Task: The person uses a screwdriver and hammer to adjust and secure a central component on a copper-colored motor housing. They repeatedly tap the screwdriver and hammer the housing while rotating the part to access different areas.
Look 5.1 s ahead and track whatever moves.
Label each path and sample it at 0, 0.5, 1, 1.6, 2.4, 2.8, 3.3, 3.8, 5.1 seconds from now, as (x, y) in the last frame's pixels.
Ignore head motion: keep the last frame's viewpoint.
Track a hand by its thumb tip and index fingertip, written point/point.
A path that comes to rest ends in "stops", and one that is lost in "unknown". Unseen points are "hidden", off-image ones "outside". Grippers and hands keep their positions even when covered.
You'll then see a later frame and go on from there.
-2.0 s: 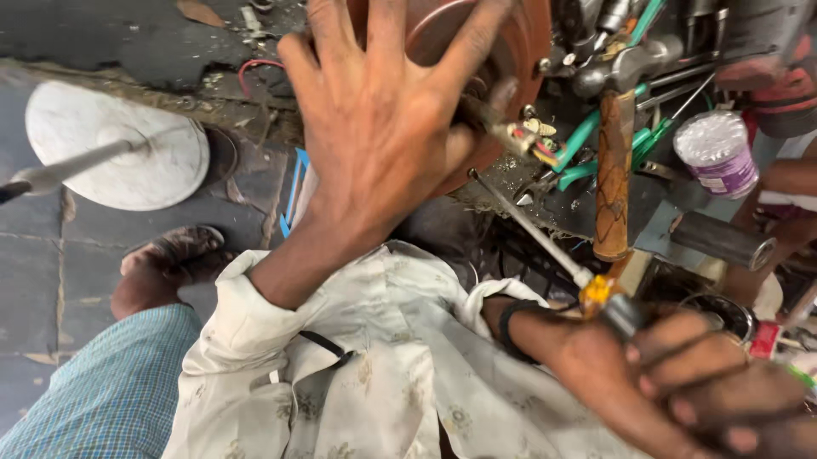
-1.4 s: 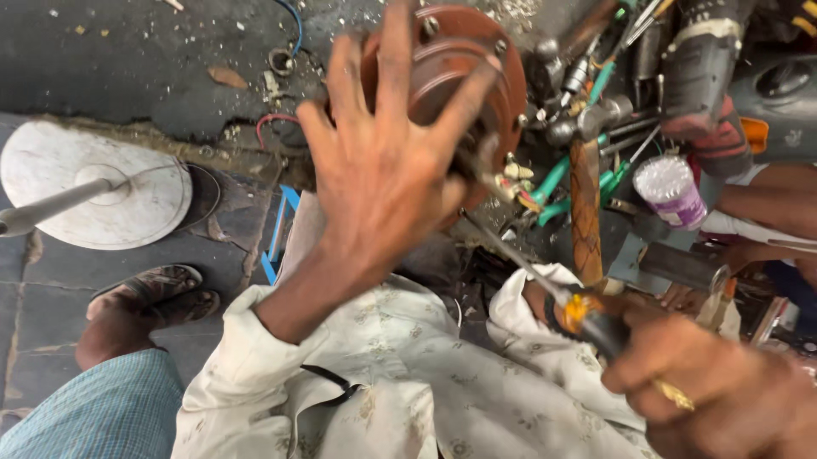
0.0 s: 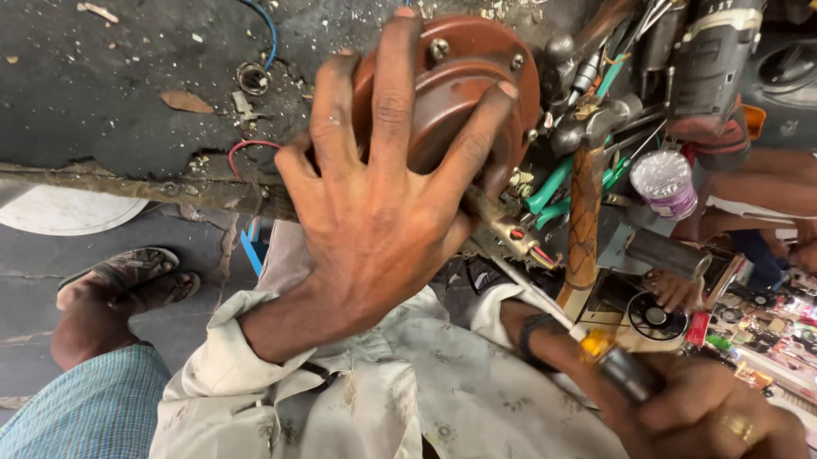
copper-colored fan motor housing: (431, 121) (433, 215) (427, 133) (452, 176) (457, 152) (468, 153) (460, 208) (445, 136) (425, 146)
black and yellow handled screwdriver: (591, 343) outside (572, 355) (589, 389) (581, 351) (599, 358) (599, 420) (582, 360) hidden
left hand: (467, 175)/(499, 97) (478, 238)/(525, 169) (465, 178)/(501, 107) (465, 205)/(517, 127) (466, 208)/(534, 119) (467, 227)/(536, 127) (498, 230)/(540, 157) (450, 194)/(512, 127) (387, 108)/(377, 99)
right hand: outside/(707, 454) outside outside/(713, 447) outside (681, 434)/(671, 416) outside/(707, 451) outside outside unknown

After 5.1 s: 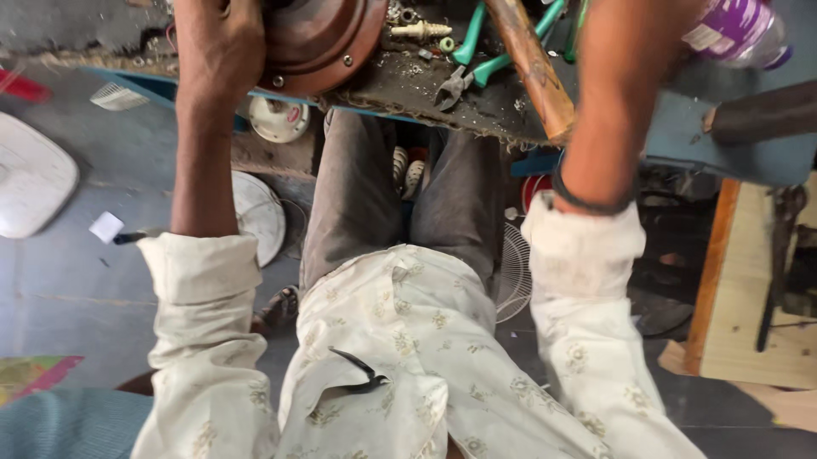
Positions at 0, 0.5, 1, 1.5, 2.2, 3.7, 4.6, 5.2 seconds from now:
copper-colored fan motor housing: (304, 23) (301, 13) (283, 2) outside outside (287, 21) (274, 23) (257, 20)
wooden-handled ball-peen hammer: (521, 48) (521, 48) (521, 48) (521, 48) (508, 11) (476, 152) (423, 186) (427, 150)

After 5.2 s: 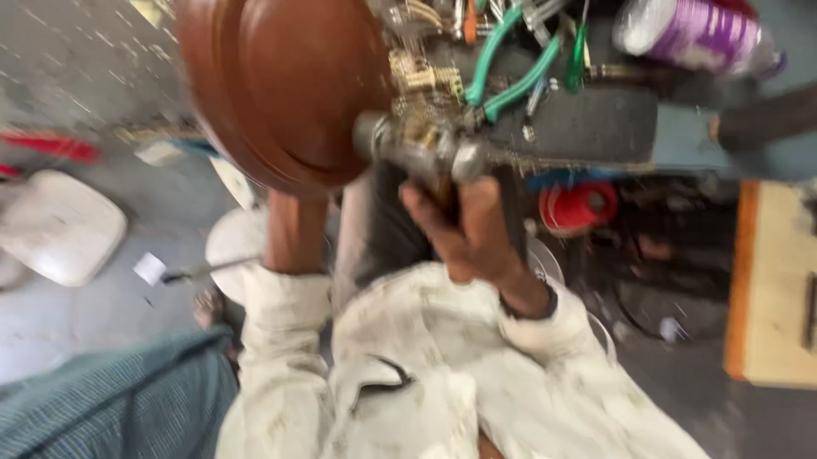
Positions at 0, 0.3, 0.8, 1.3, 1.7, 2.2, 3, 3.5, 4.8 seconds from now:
copper-colored fan motor housing: (283, 79) (303, 89) (284, 61) (286, 63) (287, 62) (281, 61) (143, 137) (203, 130) (255, 52)
wooden-handled ball-peen hammer: (434, 176) (556, 175) (532, 107) (540, 78) (540, 87) (527, 79) (527, 84) (543, 85) (543, 85)
left hand: (288, 58)/(315, 53) (293, 56)/(319, 55) outside (286, 26)/outside (278, 38)/(274, 23) (289, 38)/outside (156, 55)/(156, 17) (180, 69)/(188, 37) (134, 62)/(179, 39)
right hand: (418, 206)/(419, 180) (511, 180)/(507, 160) (496, 108)/(509, 105) (502, 82)/(538, 72) (501, 95)/(532, 78) (471, 82)/(510, 55) (464, 76)/(491, 44) (267, 272)/(316, 46) (415, 11)/(388, 32)

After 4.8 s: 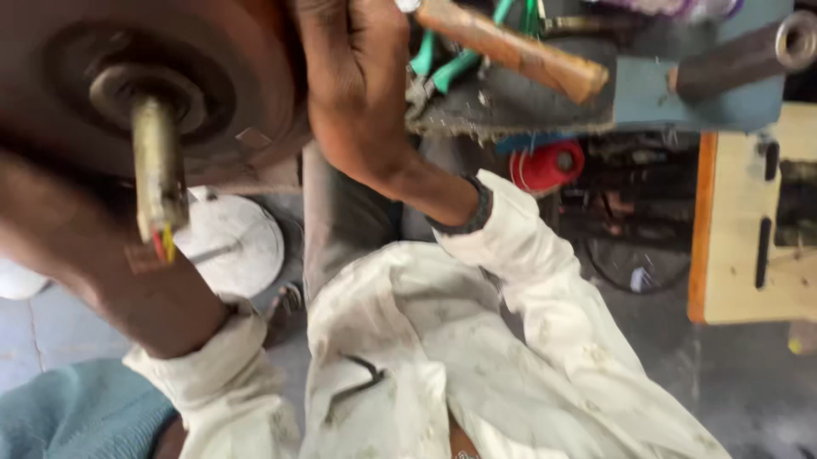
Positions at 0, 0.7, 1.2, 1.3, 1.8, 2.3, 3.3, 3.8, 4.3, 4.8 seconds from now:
copper-colored fan motor housing: (147, 83) (200, 80) (183, 93) (153, 91) (120, 137) (121, 185) (179, 89) (194, 87) stops
small green-handled screwdriver: (531, 10) (531, 10) (531, 10) (531, 10) (531, 10) (531, 10) (520, 32) (534, 42) (262, 81) (270, 62)
left hand: outside/(51, 77) (117, 79)/(156, 69) (91, 84)/(133, 69) (67, 116)/(84, 78) (262, 124)/(272, 90) (223, 93)/(224, 66) (231, 111)/outside (242, 86)/(148, 2) (240, 107)/(168, 5) (241, 111)/(181, 7)
right hand: (325, 17)/(305, 40) outside/(167, 49) outside/(183, 72) outside/(138, 97) (138, 404)/(134, 374) (149, 156)/(123, 147) (503, 26)/(533, 6) (499, 65)/(530, 54) (245, 98)/(246, 67) (248, 79)/(252, 49)

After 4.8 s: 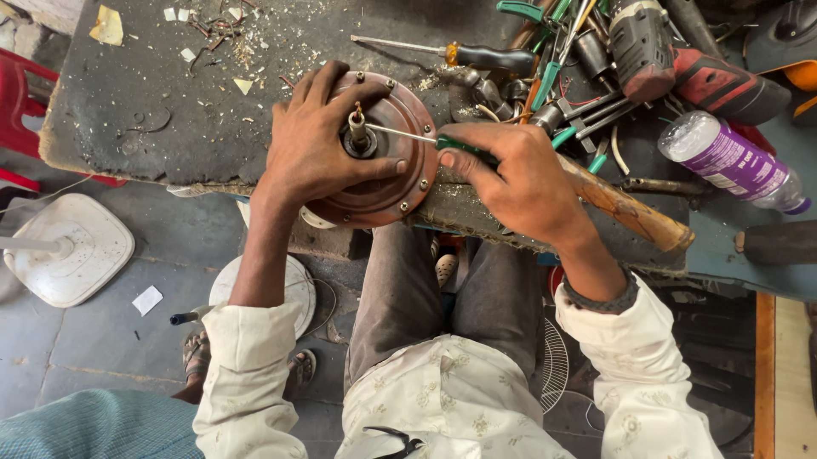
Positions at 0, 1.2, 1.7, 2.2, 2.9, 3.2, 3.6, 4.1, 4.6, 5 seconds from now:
wooden-handled ball-peen hammer: (603, 195) (603, 195) (603, 195) (603, 195) hidden hidden hidden (589, 165) (617, 151) (492, 147)
small green-handled screwdriver: (443, 143) hidden (386, 123) (380, 137) (496, 110) (490, 112) (484, 114) (475, 116) stops
left hand: (397, 171)/(379, 88) (405, 161)/(376, 86) (376, 137)/(375, 82) (381, 119)/(339, 82) (389, 118)/(381, 113) (376, 130)/(386, 114) (366, 127)/(377, 110) (383, 117)/(375, 114) (373, 105)/(378, 113) (356, 103)/(368, 107)

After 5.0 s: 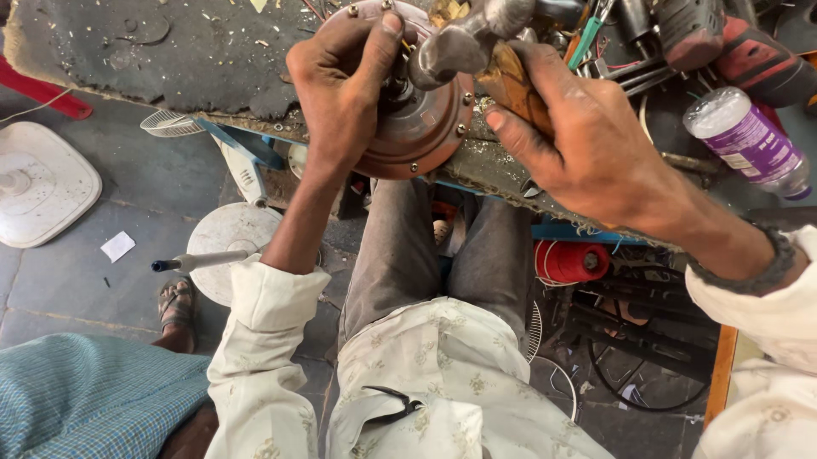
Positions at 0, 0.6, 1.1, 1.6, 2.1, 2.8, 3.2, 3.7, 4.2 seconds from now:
wooden-handled ball-peen hammer: (523, 96) (584, 62) (630, 101) (674, 139) (666, 131) (663, 161) (637, 185) (499, 127) (500, 130)
left hand: (387, 22)/(396, 32) (390, 21)/(393, 49) (392, 36)/(406, 35) (393, 38)/(394, 51) (399, 40)/(410, 45) (406, 77)/(415, 57) (443, 62)/(429, 32) outside/(411, 61) outside/(402, 67)
right hand: (497, 120)/(516, 64) (541, 73)/(572, 41) (580, 111)/(609, 71) (608, 99)/(637, 68) (564, 105)/(605, 57) (619, 169)/(628, 147) (615, 182)/(606, 171) (439, 118)/(471, 107) (444, 116)/(472, 104)

